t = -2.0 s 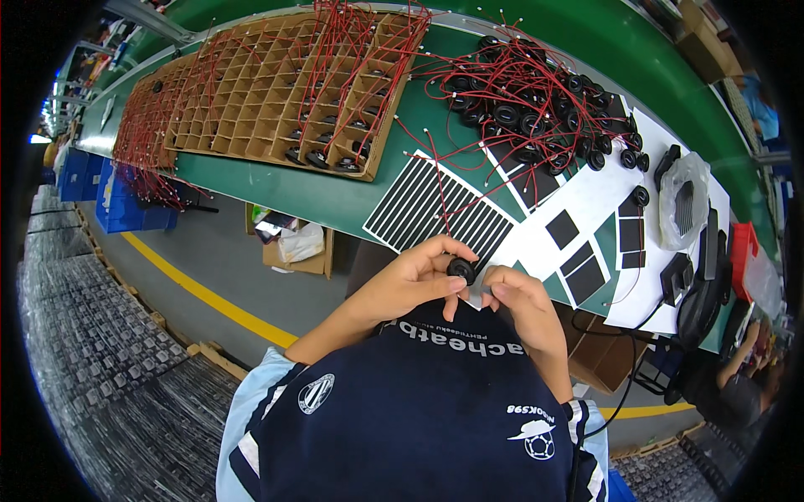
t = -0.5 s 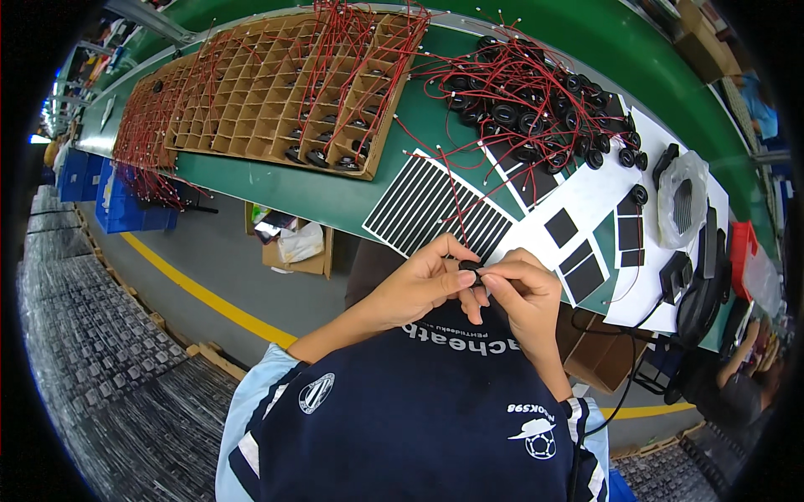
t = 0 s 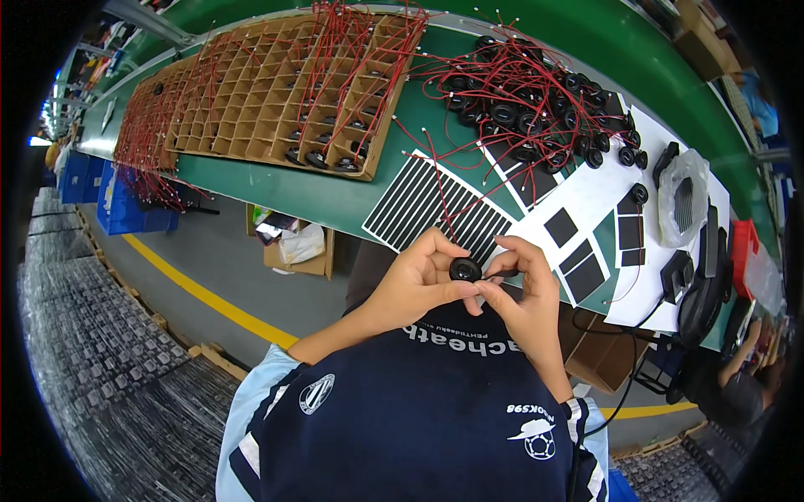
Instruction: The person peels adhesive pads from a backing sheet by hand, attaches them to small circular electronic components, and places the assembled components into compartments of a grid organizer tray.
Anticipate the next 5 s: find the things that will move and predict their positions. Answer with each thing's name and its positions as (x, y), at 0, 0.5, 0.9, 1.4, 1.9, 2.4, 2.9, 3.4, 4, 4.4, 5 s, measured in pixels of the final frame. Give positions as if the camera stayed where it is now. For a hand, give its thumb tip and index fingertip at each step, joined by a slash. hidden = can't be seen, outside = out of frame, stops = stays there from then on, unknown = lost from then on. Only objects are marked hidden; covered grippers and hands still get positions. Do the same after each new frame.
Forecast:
round black speaker with red wire: (465, 271) (466, 282) (461, 275) (460, 265) (454, 266) (429, 255) (450, 261) (459, 267) (457, 263) (459, 262) (464, 265)
thin black adhesive strip: (500, 275) (506, 289) (498, 287) (483, 277) (488, 281) (456, 273) (472, 287) (498, 284) (476, 275) stops
left hand: (468, 285)/(464, 259) (458, 276)/(472, 271) (469, 289)/(478, 269) (451, 253)/(448, 249) (462, 281)/(454, 257) (406, 265)/(443, 230) (448, 260)/(442, 239) (451, 244)/(465, 253) (463, 273)/(459, 247) (450, 251)/(446, 246) (458, 256)/(454, 249)
right hand: (481, 282)/(489, 258) (483, 292)/(492, 289) (475, 292)/(487, 289) (479, 281)/(487, 280) (468, 289)/(479, 281) (508, 280)/(466, 249) (474, 301)/(489, 294) (476, 283)/(487, 280) (472, 287)/(493, 281) (473, 280)/(487, 280) (477, 285)/(492, 284)

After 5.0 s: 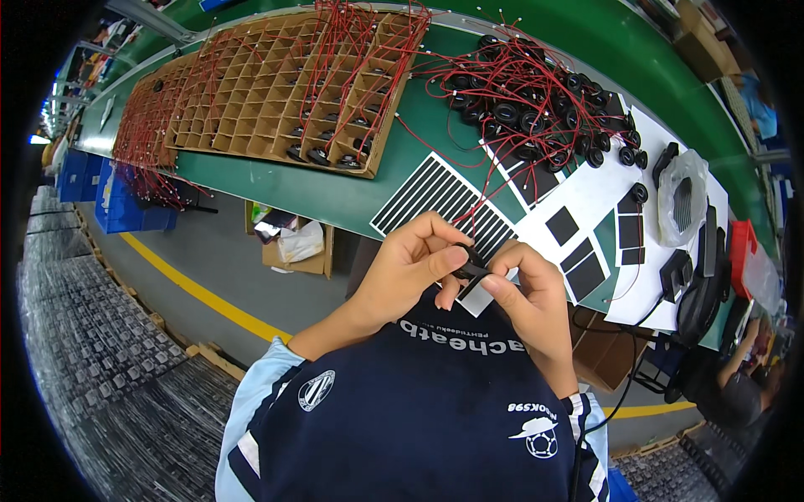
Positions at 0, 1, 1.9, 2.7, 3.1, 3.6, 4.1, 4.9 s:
round black speaker with red wire: (469, 262) (466, 254) (480, 276) (473, 284) (466, 280) (460, 279) (361, 244) (333, 214)
left hand: (464, 253)/(459, 246) (464, 252)/(459, 239) (463, 249)/(476, 232) (482, 260)/(485, 230) (472, 243)/(484, 223) (488, 305)/(486, 239) (391, 248)/(379, 227) (329, 226)/(337, 192)
right hand: (481, 283)/(496, 282) (488, 277)/(495, 280) (457, 301)/(470, 235) (436, 308)/(516, 216) (449, 300)/(486, 218) (447, 298)/(480, 211) (567, 235)/(577, 213) (577, 232)/(584, 231)

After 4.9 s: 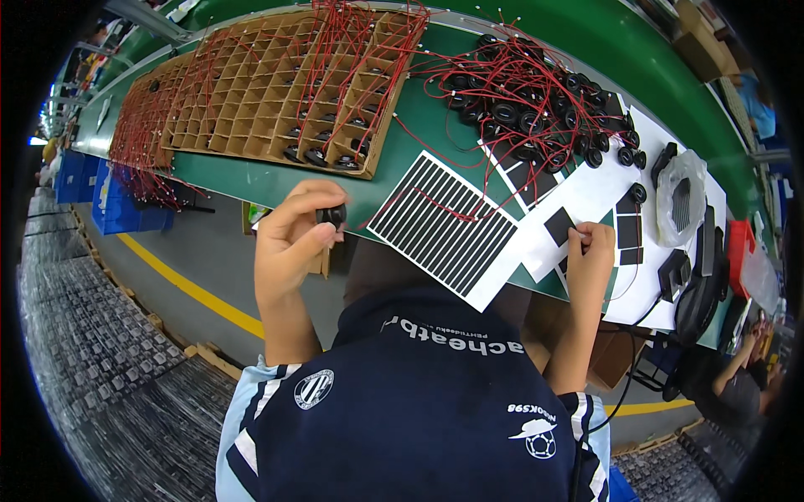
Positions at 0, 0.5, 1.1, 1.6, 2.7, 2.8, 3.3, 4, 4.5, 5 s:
round black speaker with red wire: (332, 216) (416, 239) (459, 261) (464, 262) (397, 265) (287, 245) (195, 140) hidden hidden hidden
small black adhesive pad: (572, 233) (546, 243) (491, 263) (473, 267) hidden hidden hidden hidden hidden hidden
left hand: (328, 228)/(336, 194) (395, 219)/(416, 208) (453, 258)/(460, 242) (455, 258)/(464, 244) (399, 293)/(396, 231) (263, 263)/(294, 213) (215, 144)/(199, 122) (267, 96)/(282, 80) (265, 52)/(278, 31) (379, 93)/(391, 77)
right hand: (575, 233)/(583, 232) (583, 225)/(589, 227) (500, 261)/(498, 258) (484, 271)/(483, 265) (483, 268)/(492, 234) (507, 253)/(507, 234) (516, 256)/(512, 251) (521, 255)/(517, 252) (535, 259)/(531, 258) (536, 259)/(544, 241)

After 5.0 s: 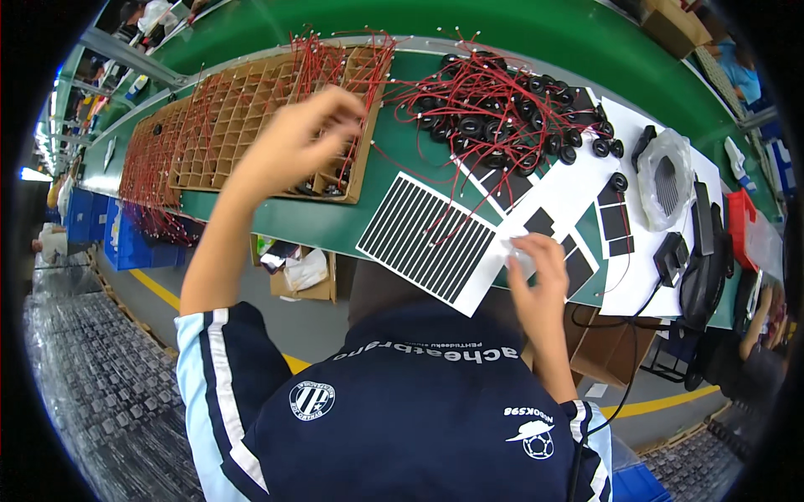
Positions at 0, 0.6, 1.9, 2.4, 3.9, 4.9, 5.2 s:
round black speaker with red wire: hidden hidden (432, 148) (408, 202) (452, 269) (437, 253) (441, 252)
white backing sheet of black adhesive strips: (435, 242) (438, 243) (432, 252) (415, 245) stops
left hand: (344, 128)/(354, 112) (529, 180)/(538, 162) (435, 153)/(454, 127) (411, 203)/(419, 192) (457, 292)/(452, 253) (446, 269)/(434, 239) (444, 263)/(439, 238)
right hand: (516, 260)/(522, 242) (485, 247)/(495, 233) (487, 249)/(493, 243) (626, 248)/(616, 248) (470, 282)/(475, 275) (471, 284)/(482, 286) (470, 283)/(484, 284)

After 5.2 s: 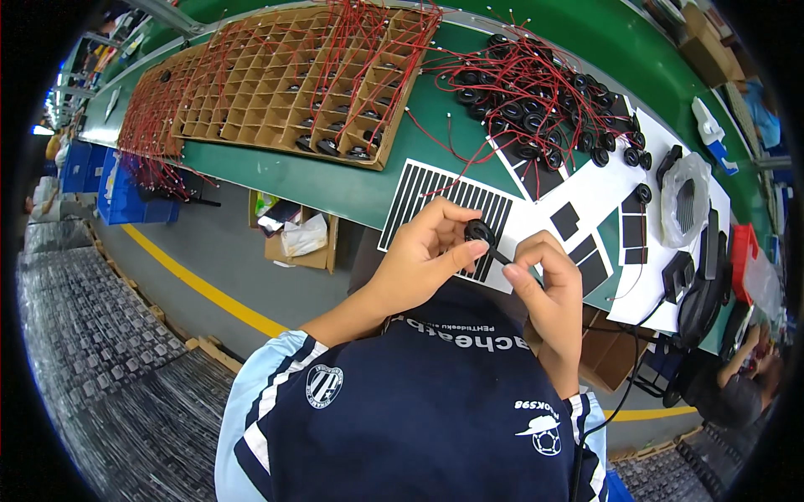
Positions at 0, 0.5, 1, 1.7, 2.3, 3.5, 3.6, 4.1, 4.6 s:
round black speaker with red wire: (479, 235) (490, 253) (479, 241) (480, 247) (479, 249) (477, 239) (477, 238) (472, 240) (479, 253)
left hand: (482, 247)/(477, 220) (481, 246)/(492, 238) (481, 243)/(468, 227) (490, 255)/(476, 239) (474, 225)/(470, 231) (482, 233)/(484, 229) (480, 230)/(483, 225) (470, 220)/(465, 226) (474, 230)/(475, 243)
right hand: (504, 272)/(517, 274) (505, 269)/(515, 273) (495, 276)/(507, 276) (489, 269)/(502, 268) (495, 263)/(504, 269) (499, 279)/(510, 281) (498, 280)/(511, 282) (498, 269)/(509, 274) (496, 266)/(503, 272)

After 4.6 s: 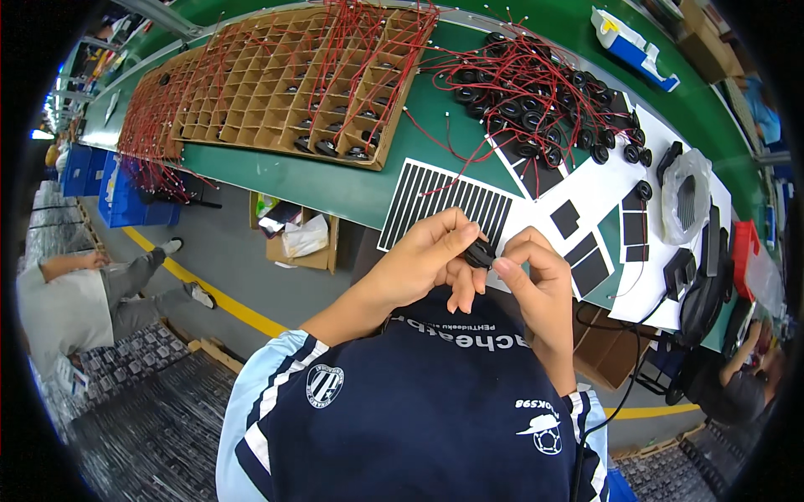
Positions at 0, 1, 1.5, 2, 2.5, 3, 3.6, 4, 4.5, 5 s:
round black speaker with red wire: (479, 252) (484, 250) (482, 253) (481, 256) (480, 257) (483, 259) (480, 261) (481, 271) stops
left hand: (473, 229)/(475, 242) (486, 245)/(491, 240) (490, 261)/(482, 242) (490, 253)/(482, 252) (490, 256)/(480, 251) (491, 271)/(483, 248) (488, 266)/(481, 253) (488, 273)/(481, 267) (486, 275)/(483, 271) (487, 274)/(495, 258)

